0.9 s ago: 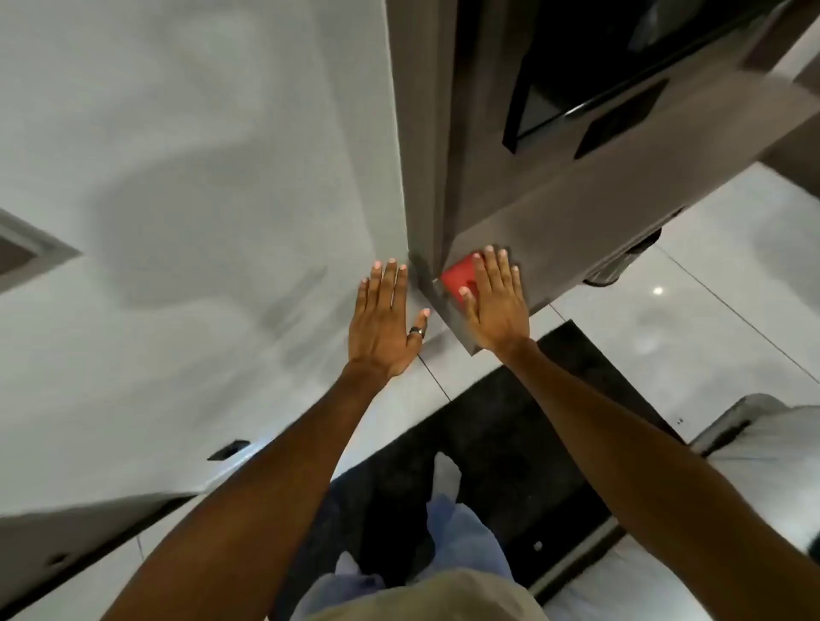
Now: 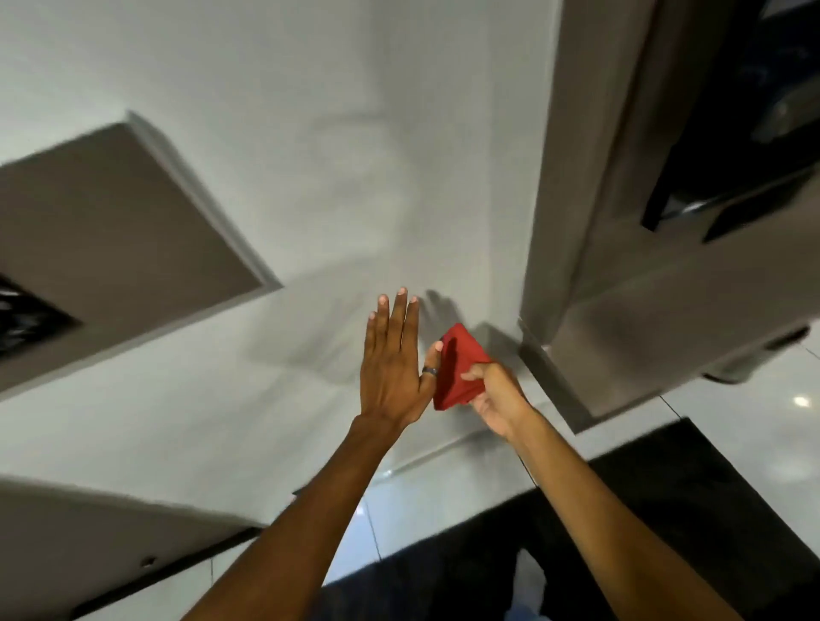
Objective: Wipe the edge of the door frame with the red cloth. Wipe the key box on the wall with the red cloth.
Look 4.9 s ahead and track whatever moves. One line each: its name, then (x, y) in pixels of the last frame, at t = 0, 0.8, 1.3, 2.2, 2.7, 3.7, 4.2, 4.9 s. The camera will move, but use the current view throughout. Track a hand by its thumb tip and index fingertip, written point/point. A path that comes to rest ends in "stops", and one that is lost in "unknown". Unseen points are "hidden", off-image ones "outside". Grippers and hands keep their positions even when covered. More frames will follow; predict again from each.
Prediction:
red cloth: (460, 368) outside outside outside outside outside outside outside
left hand: (433, 344)/(411, 299) outside outside outside outside outside outside outside
right hand: (463, 380)/(452, 365) outside outside outside outside outside outside outside

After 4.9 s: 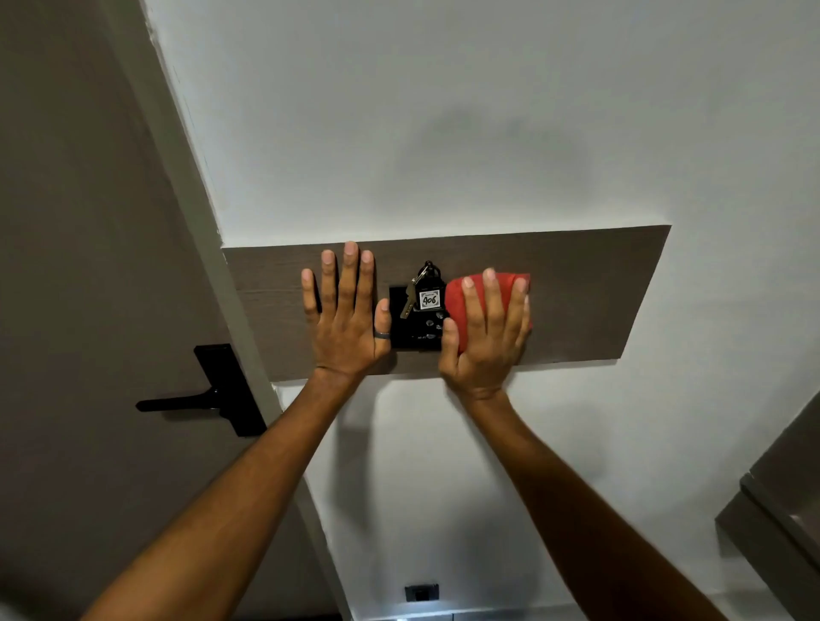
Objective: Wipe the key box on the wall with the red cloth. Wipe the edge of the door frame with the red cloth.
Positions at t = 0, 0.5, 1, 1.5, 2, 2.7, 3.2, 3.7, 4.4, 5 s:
red cloth: (484, 306) (497, 327) (427, 323) (430, 319) (437, 325) (485, 300) (485, 301) (516, 329) (675, 508) outside
left hand: (380, 295)/(356, 252) (379, 301)/(359, 256) (374, 306)/(358, 260) (376, 306)/(361, 262) (374, 304)/(357, 259) (374, 306)/(355, 262) (374, 304)/(357, 259) (376, 315)/(358, 264) (591, 483)/(581, 430) (780, 507)/(751, 462)
right hand: (458, 308)/(480, 273) (484, 335)/(500, 306) (399, 333)/(412, 296) (402, 333)/(414, 298) (412, 334)/(426, 298) (462, 303)/(477, 270) (462, 309)/(476, 277) (502, 345)/(505, 312) (737, 489)/(659, 477) outside

